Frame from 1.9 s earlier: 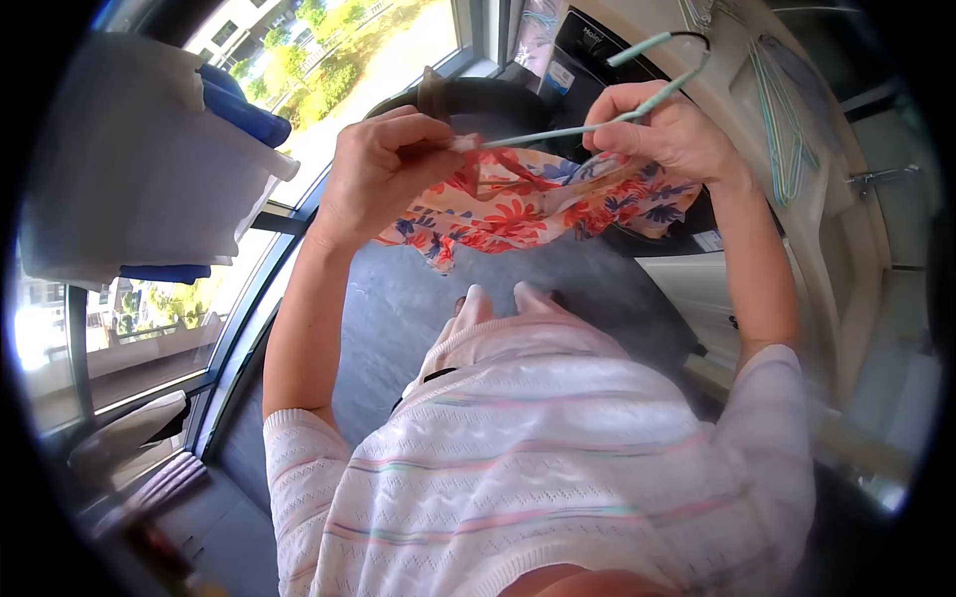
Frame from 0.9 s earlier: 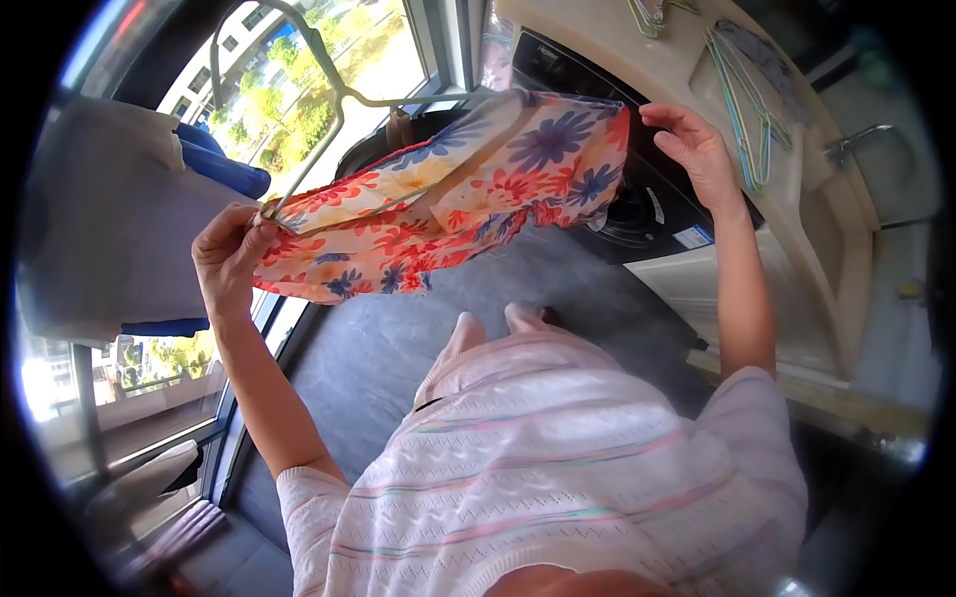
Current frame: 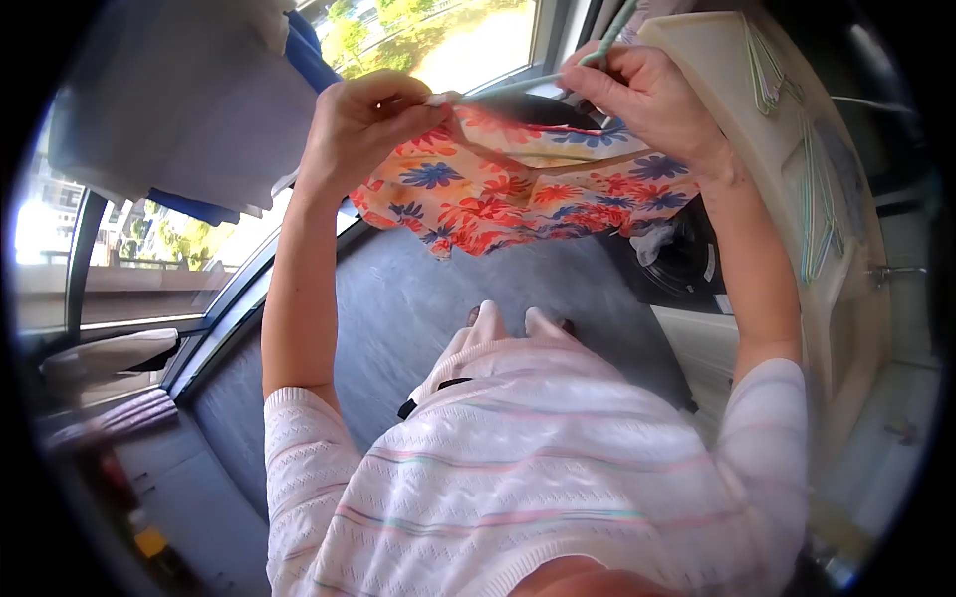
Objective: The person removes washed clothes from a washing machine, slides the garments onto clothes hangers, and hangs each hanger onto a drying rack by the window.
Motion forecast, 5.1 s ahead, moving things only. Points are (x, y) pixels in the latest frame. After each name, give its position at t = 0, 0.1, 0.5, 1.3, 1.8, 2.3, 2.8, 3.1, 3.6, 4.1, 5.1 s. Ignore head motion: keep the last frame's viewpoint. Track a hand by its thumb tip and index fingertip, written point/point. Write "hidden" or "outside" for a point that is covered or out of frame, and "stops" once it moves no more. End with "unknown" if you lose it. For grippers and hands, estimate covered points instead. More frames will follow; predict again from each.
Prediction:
red and blue floral blouse: (523, 201) (512, 186) (479, 169) (429, 185) (422, 174) (452, 182) (481, 163) (540, 168) (591, 179) (576, 163) (505, 108)
mint green clothes hanger: (560, 78) (574, 68) (595, 75) (551, 57) outside outside outside (673, 2) outside (616, 9) hidden
left hand: (431, 115)/(428, 104) (434, 120)/(425, 88) (340, 134)/(363, 124) (318, 182)/(320, 168) (247, 238)/(247, 224) (245, 294)/(237, 289) (297, 279)/(281, 267) (363, 328)/(346, 321) (489, 366)/(476, 367) (460, 319)/(448, 315) (478, 195)/(460, 189)
right hand: (570, 79)/(565, 85) (586, 68)/(574, 74) (625, 66)/(610, 68) (583, 43)/(572, 50) outside outside outside outside outside/(698, 0) outside (603, 114)/(602, 116)

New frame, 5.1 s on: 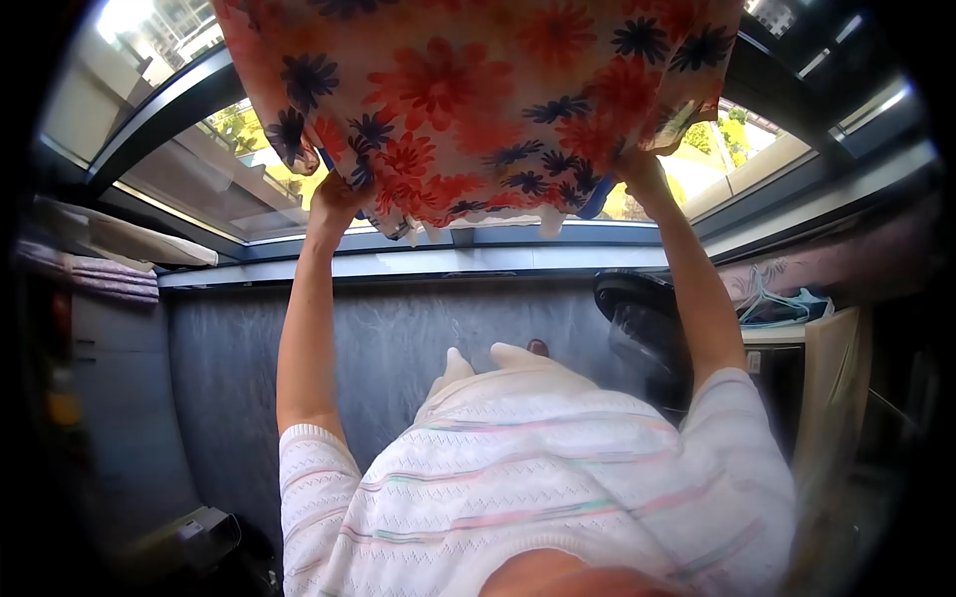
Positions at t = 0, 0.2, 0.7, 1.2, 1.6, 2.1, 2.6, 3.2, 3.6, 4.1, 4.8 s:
red and blue floral blouse: (471, 90) (474, 103) (469, 166) (479, 186) (429, 133) stops
sheer white top: (718, 431) (718, 431) (718, 431) (718, 431) (718, 431) (718, 431) (703, 430) (740, 458) (764, 508) (745, 501) (700, 492)
left hand: (373, 185)/(363, 171) (364, 184)/(364, 180) (366, 231)/(365, 227) (352, 240)/(345, 232) (470, 369)/(459, 361) (581, 468)/(577, 463) (587, 495)/(583, 495) (620, 486)/(621, 477) (706, 478)/(721, 462) (730, 468)/(729, 471) (700, 486)/(704, 464)
right hand: (607, 158)/(608, 167) (636, 178)/(636, 186) (592, 218)/(594, 215) (622, 232)/(627, 231) (625, 432)/(623, 426) (685, 468)/(685, 466) (687, 450)/(696, 443) (714, 505)/(711, 506) (777, 563)/(775, 562) (791, 519)/(790, 513) (753, 471)/(747, 467)

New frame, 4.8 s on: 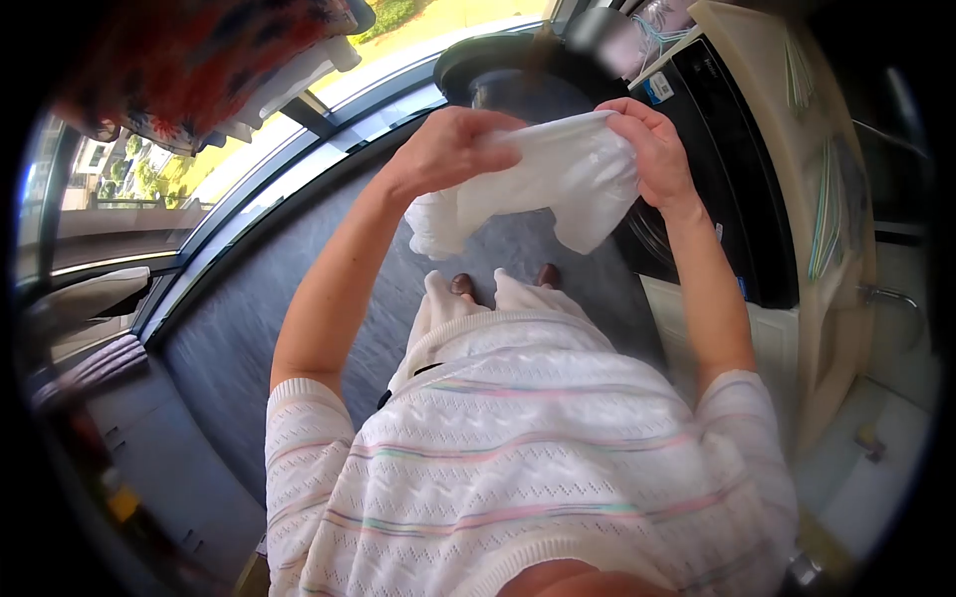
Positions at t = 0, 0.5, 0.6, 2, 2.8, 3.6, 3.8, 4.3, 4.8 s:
sheer white top: (538, 176) (513, 159) (510, 160) (490, 142) (722, 326) (697, 271) (684, 242) (637, 223) (585, 228)
white clothes hanger: hidden hidden hidden hidden (850, 276) (866, 279) (837, 242) (833, 226) (809, 198)
left hand: (512, 157)/(519, 134) (474, 120)/(483, 116) (467, 117)/(479, 110) (394, 73)/(401, 63) (681, 287)/(686, 290) (766, 237)/(745, 221) (774, 218)/(750, 197) (777, 168)/(743, 145) (758, 157)/(715, 128)
right hand: (611, 118)/(595, 116) (599, 116)/(580, 103) (603, 117)/(583, 104) (647, 115)/(638, 112) (829, 267)/(826, 278) (884, 275)/(881, 256) (886, 213)/(875, 198) (905, 216)/(895, 238) (898, 198)/(876, 225)

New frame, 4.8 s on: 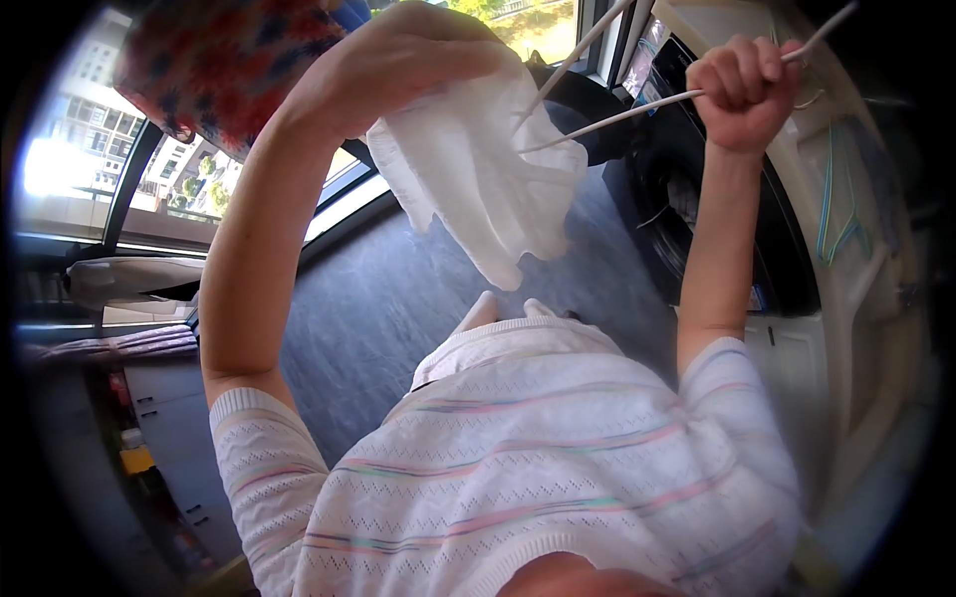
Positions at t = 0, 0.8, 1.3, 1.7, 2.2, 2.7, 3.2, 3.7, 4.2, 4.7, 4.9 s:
sheer white top: (478, 172) (418, 147) (423, 146) (404, 201) (385, 218) (397, 211) (412, 178) (412, 174) (373, 197) (332, 194) (313, 185)
white clothes hanger: (680, 96) (527, 43) (445, 39) (431, 115) (451, 124) (444, 126) (403, 76) (363, 79) (356, 89) (316, 63) (300, 53)
left hand: (497, 57)/(497, 60) (305, 92)/(313, 81) (324, 109)/(330, 102) (383, 134)/(393, 120) (309, 195)/(327, 185) (330, 192)/(332, 182) (288, 171)/(284, 167) (259, 186)/(254, 182) (276, 174)/(271, 163) (251, 158)/(243, 142) (240, 162)/(221, 135)
right hand: (797, 51)/(778, 92) (568, 36)/(590, 69) (441, 25)/(515, 41) (419, 109)/(472, 122) (443, 117)/(496, 136) (443, 119)/(494, 136) (574, 108)/(572, 98) (649, 105)/(643, 95) (326, 63)/(340, 84) (296, 59)/(316, 71) (276, 39)/(300, 49)

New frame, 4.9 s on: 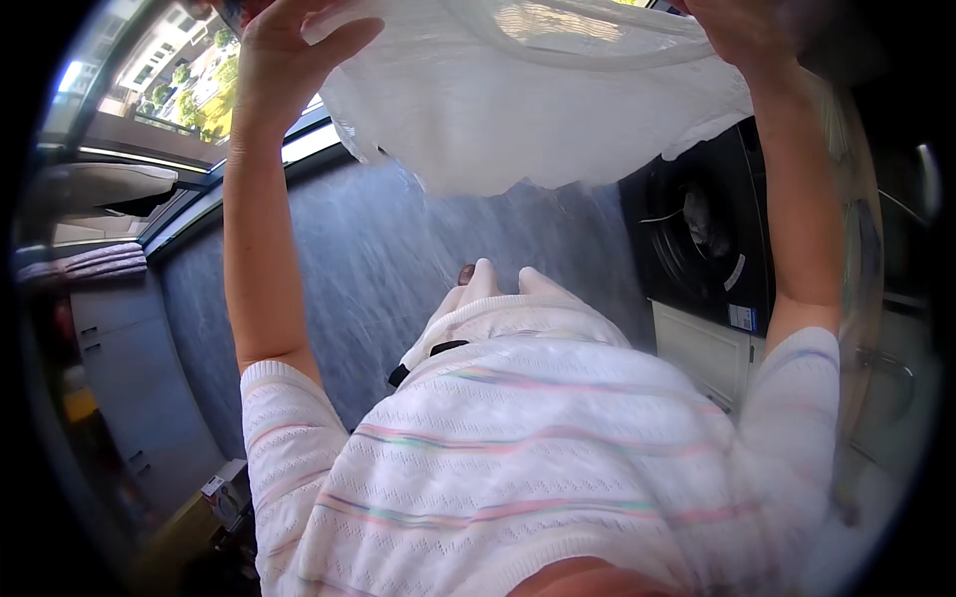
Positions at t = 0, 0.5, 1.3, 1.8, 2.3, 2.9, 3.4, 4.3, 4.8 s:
sheer white top: (523, 104) (538, 72) (454, 61) outside outside outside outside outside outside
left hand: (375, 24)/outside (290, 34)/(304, 18) (158, 58)/(181, 44) (140, 8)/(147, 0) unknown

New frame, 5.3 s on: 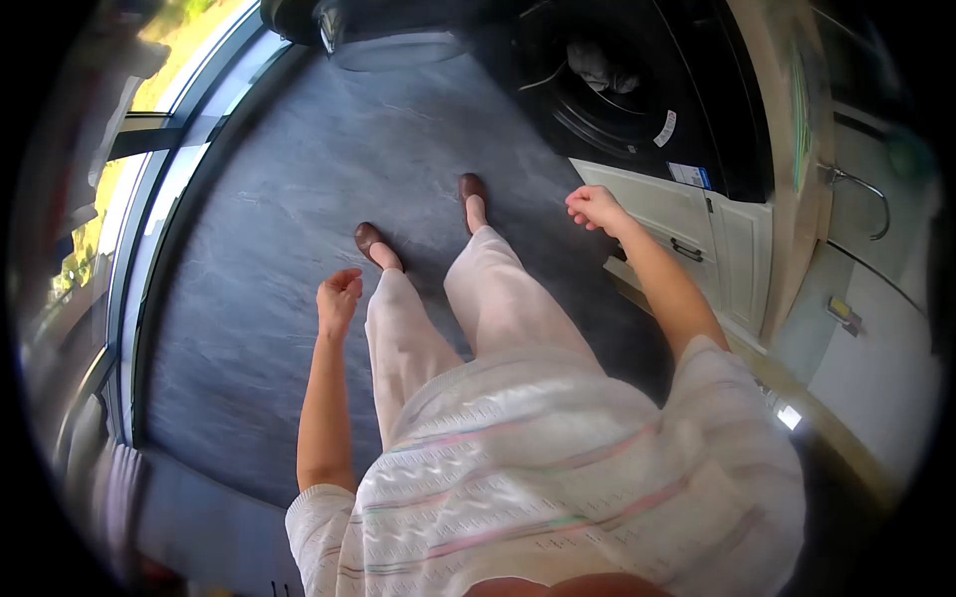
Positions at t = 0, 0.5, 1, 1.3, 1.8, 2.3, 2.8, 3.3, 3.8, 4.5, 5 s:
light grey drawstring shorts: (595, 64) (585, 55) (574, 83) (579, 94) (690, 184) (820, 344) (594, 345) (587, 514) (593, 410) (536, 443) (641, 323)
left hand: (359, 281)/(359, 273) (503, 266)/(503, 262) (482, 263)/(483, 261) (472, 252)/(469, 244) (546, 198)/(541, 165) (617, 303)/(599, 310) (526, 321)/(512, 295) (731, 446)/(745, 419) (562, 334)/(553, 302) (424, 297)/(391, 287) (423, 259)/(422, 241)
right hand: (570, 201)/(568, 204) (578, 70)/(567, 51) (582, 119)/(583, 119) (591, 167)/(590, 165) (682, 229)/(682, 223) (805, 241)/(807, 203) (678, 177)/(666, 151) (506, 273)/(468, 258) (483, 277)/(431, 275) (647, 326)/(599, 357) (808, 273)/(782, 247)

